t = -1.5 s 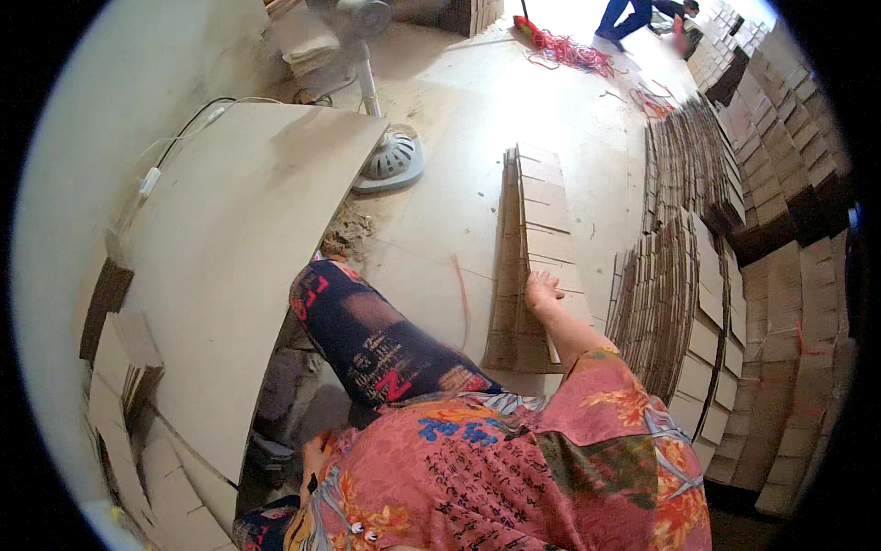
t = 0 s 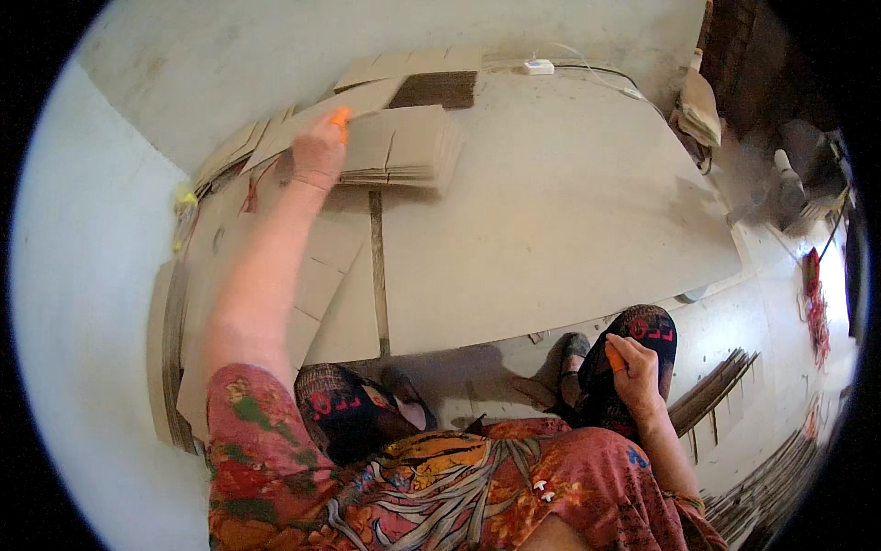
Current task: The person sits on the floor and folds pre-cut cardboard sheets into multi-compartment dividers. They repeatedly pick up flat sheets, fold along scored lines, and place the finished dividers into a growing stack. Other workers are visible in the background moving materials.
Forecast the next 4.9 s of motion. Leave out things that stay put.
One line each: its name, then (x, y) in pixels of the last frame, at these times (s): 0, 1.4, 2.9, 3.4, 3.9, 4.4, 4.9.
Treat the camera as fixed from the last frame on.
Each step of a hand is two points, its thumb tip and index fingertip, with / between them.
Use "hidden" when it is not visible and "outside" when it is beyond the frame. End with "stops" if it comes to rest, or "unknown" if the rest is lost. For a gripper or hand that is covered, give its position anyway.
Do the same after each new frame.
cardboard grid divider: (324, 121) (513, 272) (464, 255) (478, 266) (468, 329) (473, 323) (462, 337)
long slotted cardboard strip: (310, 289) (279, 301) (419, 453) (451, 448) hidden hidden hidden
long slotted cardboard strip: hidden hidden (291, 346) (400, 399) (416, 379) hidden hidden
long slotted cardboard strip: hidden hidden hidden (271, 346) (271, 346) (280, 361) (328, 387)
left hand: (340, 129)/(343, 121) (318, 288)/(310, 286) (322, 254)/(314, 256) (457, 309)/(461, 295) (379, 283)/(360, 261) (301, 272)/(295, 277) (378, 232)/(373, 235)
right hand: (609, 350)/(609, 338) (585, 347)/(580, 342) (546, 305)/(541, 289) (567, 308)/(556, 301) (546, 287)/(524, 233) (553, 300)/(537, 255) (561, 316)/(551, 273)

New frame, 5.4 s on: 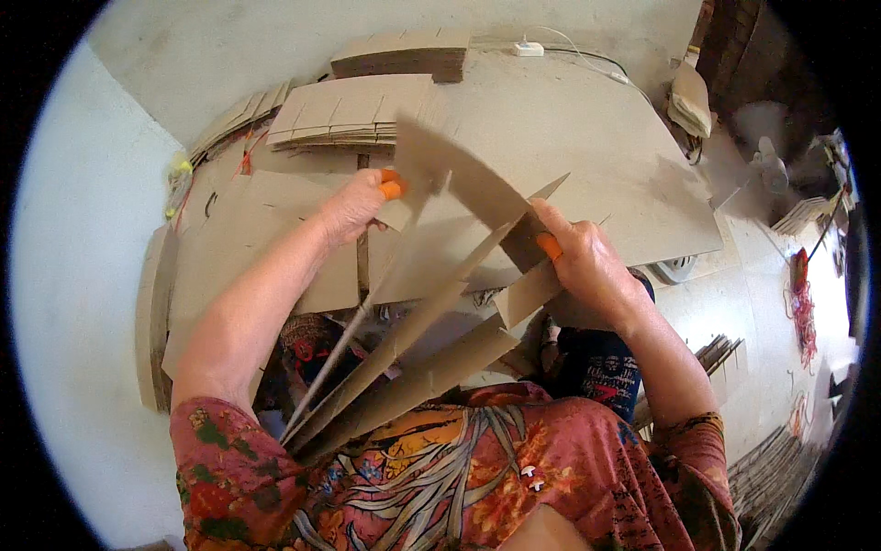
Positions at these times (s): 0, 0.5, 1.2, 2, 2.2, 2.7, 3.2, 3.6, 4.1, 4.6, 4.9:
cardboard grid divider: (447, 282) (447, 254) (491, 210) (478, 228) (474, 234) (507, 223) (532, 222) (549, 213) (530, 210) (493, 181) (521, 164)
long slotted cardboard strip: (369, 303) (390, 237) hidden hidden hidden hidden hidden hidden hidden hidden hidden
short slotted cardboard sheet: (347, 107) (347, 107) (357, 94) (587, 122) (576, 125) (561, 170) (561, 175) (563, 186) (553, 187) hidden hidden
short slotted cardboard sheet: hidden hidden hidden (362, 108) (362, 108) (362, 108) (362, 108) (362, 108) (362, 108) (353, 103) (344, 109)
left hand: (403, 189)/(408, 192) (404, 149)/(400, 144) (386, 108)/(391, 93) (372, 229)/(380, 218) (370, 231)/(378, 219) (409, 211)/(411, 187) (500, 203)/(487, 197) (496, 159)/(474, 152) (455, 169)/(438, 169) (390, 131)/(383, 111) (396, 126)/(395, 124)
right hand: (548, 244)/(537, 205) (562, 208)/(547, 174) (568, 127)/(577, 100) (663, 215)/(664, 198) (662, 208)/(659, 194) (627, 234)/(623, 227) (621, 251)/(619, 250) (616, 266)/(615, 256) (627, 264)/(616, 223) (610, 204)/(600, 170) (625, 223)/(635, 193)

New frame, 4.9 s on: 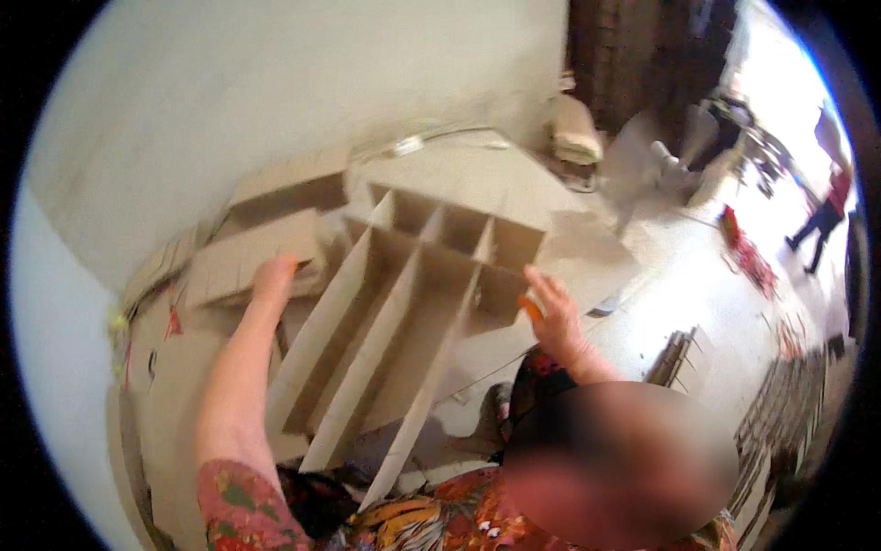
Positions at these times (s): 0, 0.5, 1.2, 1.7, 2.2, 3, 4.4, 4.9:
cardboard grid divider: (399, 317) (369, 377) (369, 377) (369, 377) (369, 377) (408, 348) (384, 338) (422, 305)
short slotted cardboard sheet: (252, 258) (244, 250) (415, 278) (405, 258) (409, 274) (409, 313) hidden hidden
short slotted cardboard sheet: hidden hidden (236, 286) (236, 286) (236, 286) (236, 286) (409, 262) (417, 310)
left hand: (303, 263)/(302, 260) (267, 253)/(268, 246) (312, 285)/(284, 246) (311, 209)/(296, 189) (322, 240)/(317, 233) (340, 316)/(343, 289) (310, 235)/(291, 211) (321, 277)/(310, 261)
right hand: (534, 303)/(536, 273) (541, 359)/(542, 350) (549, 306)/(541, 288) (508, 301)/(503, 288) (510, 321)/(506, 312) (513, 338)/(475, 305) (515, 309)/(508, 289) (499, 359)/(497, 337)

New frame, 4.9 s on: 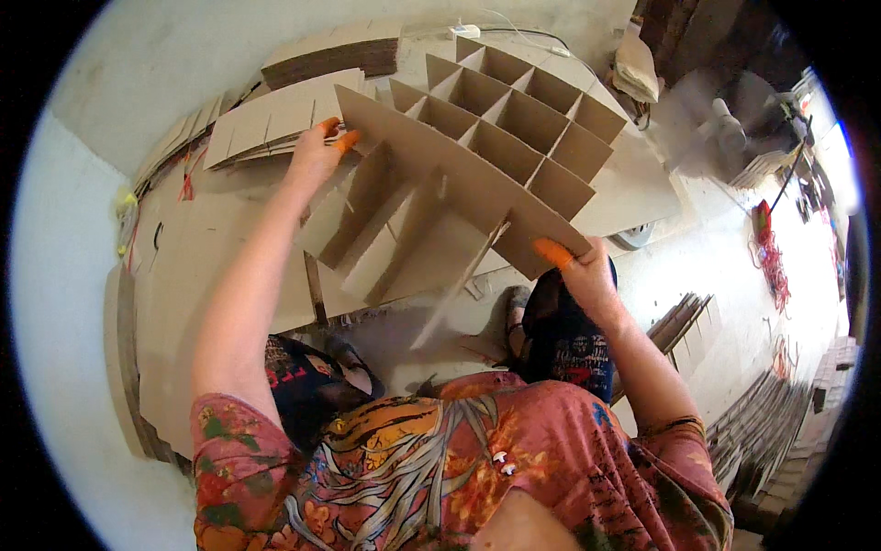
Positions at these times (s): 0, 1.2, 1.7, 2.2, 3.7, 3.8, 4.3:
cardboard grid divider: (468, 172) (478, 144) (468, 138) (468, 138) (478, 163) (479, 161) (500, 154)
short slotted cardboard sheet: (282, 118) (286, 115) (270, 122) (258, 122) (396, 231) (400, 241) hidden
left hand: (357, 136)/(345, 121) (335, 134)/(330, 117) (313, 120)/(307, 98) (323, 112)/(334, 99) (413, 245)/(407, 236) (415, 246)/(411, 236) (396, 225)/(375, 192)
right hand: (541, 245)/(542, 223) (552, 209)/(529, 167) (492, 163)/(491, 140) (502, 171)/(484, 163) (535, 253)/(505, 197) (533, 258)/(501, 205) (567, 173)/(606, 153)

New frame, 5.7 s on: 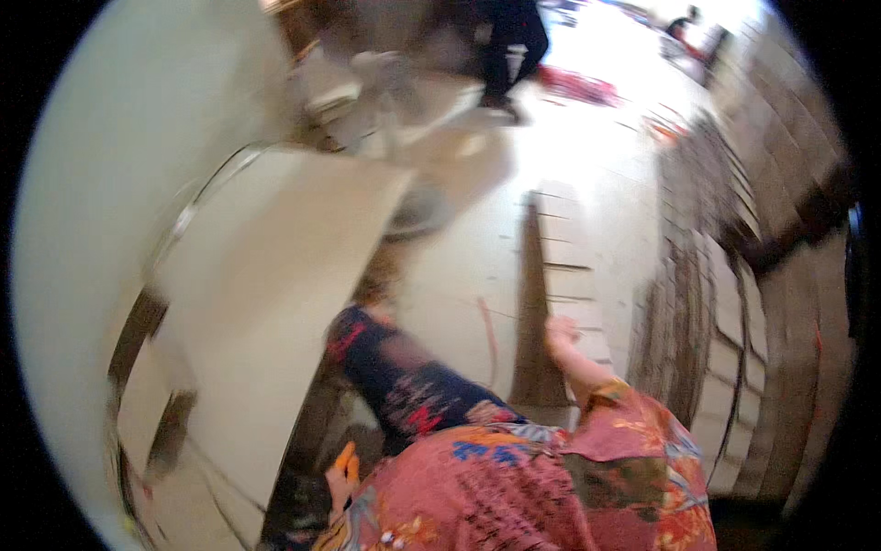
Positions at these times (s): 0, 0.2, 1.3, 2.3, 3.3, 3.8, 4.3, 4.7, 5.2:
cardboard grid divider: (567, 289) (566, 279) (535, 259) stops
cardboard grid divider: (142, 402) (142, 402) (267, 365) (251, 391) (216, 383) (219, 375) (222, 367) (290, 412) (299, 429)
long slotted cardboard strip: outside outside outside (239, 534) outside outside hidden hidden hidden
long slotted cardboard strip: hidden hidden hidden outside outside outside (227, 544) (224, 536) hidden
left hand: (353, 455)/(348, 445) (281, 452)/(278, 445) (228, 497)/(204, 496) (241, 454)/(240, 442) (188, 480)/(191, 486) (191, 450)/(201, 460) (209, 441)/(220, 451) (222, 429)/(215, 423) (263, 453)/(236, 447)
right hand: (549, 331)/(551, 326) (534, 324)/(539, 319) (303, 398)/(297, 392) (279, 409)/(274, 399) (242, 422)/(207, 421) (251, 418)/(213, 417) (245, 402)/(214, 401) (267, 383)/(229, 370) (253, 395)/(224, 381)

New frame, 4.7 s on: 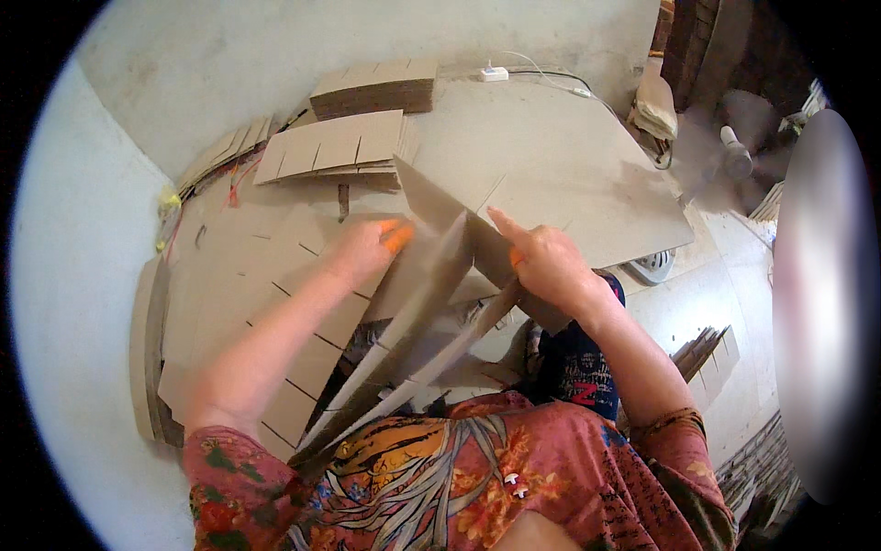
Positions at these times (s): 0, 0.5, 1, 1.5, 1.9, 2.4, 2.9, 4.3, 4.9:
cardboard grid divider: (440, 282) (435, 305) (443, 290) (436, 305) (435, 303) (429, 294) (434, 273) (453, 247) (481, 239)
long slotted cardboard strip: (296, 331) (296, 331) (296, 331) (296, 331) (296, 331) (325, 327) (377, 272) hidden hidden
short slotted cardboard sheet: (333, 145) (333, 145) (333, 145) (333, 145) (333, 145) (333, 145) (333, 145) (535, 133) (513, 187)
left hand: (415, 239)/(401, 228) (386, 285)/(367, 259) (369, 283)/(374, 265) (378, 290)/(379, 269) (378, 299)/(374, 279) (359, 226)/(356, 232) (382, 191)/(374, 186) (386, 236)/(394, 227) (417, 218)/(415, 194)
right hand: (521, 254)/(498, 212) (477, 246)/(462, 211) (472, 244)/(467, 221) (468, 246)/(462, 224) (475, 249)/(469, 235) (502, 256)/(489, 225) (532, 209)/(524, 191) (621, 198)/(618, 186) (585, 242)/(582, 233)

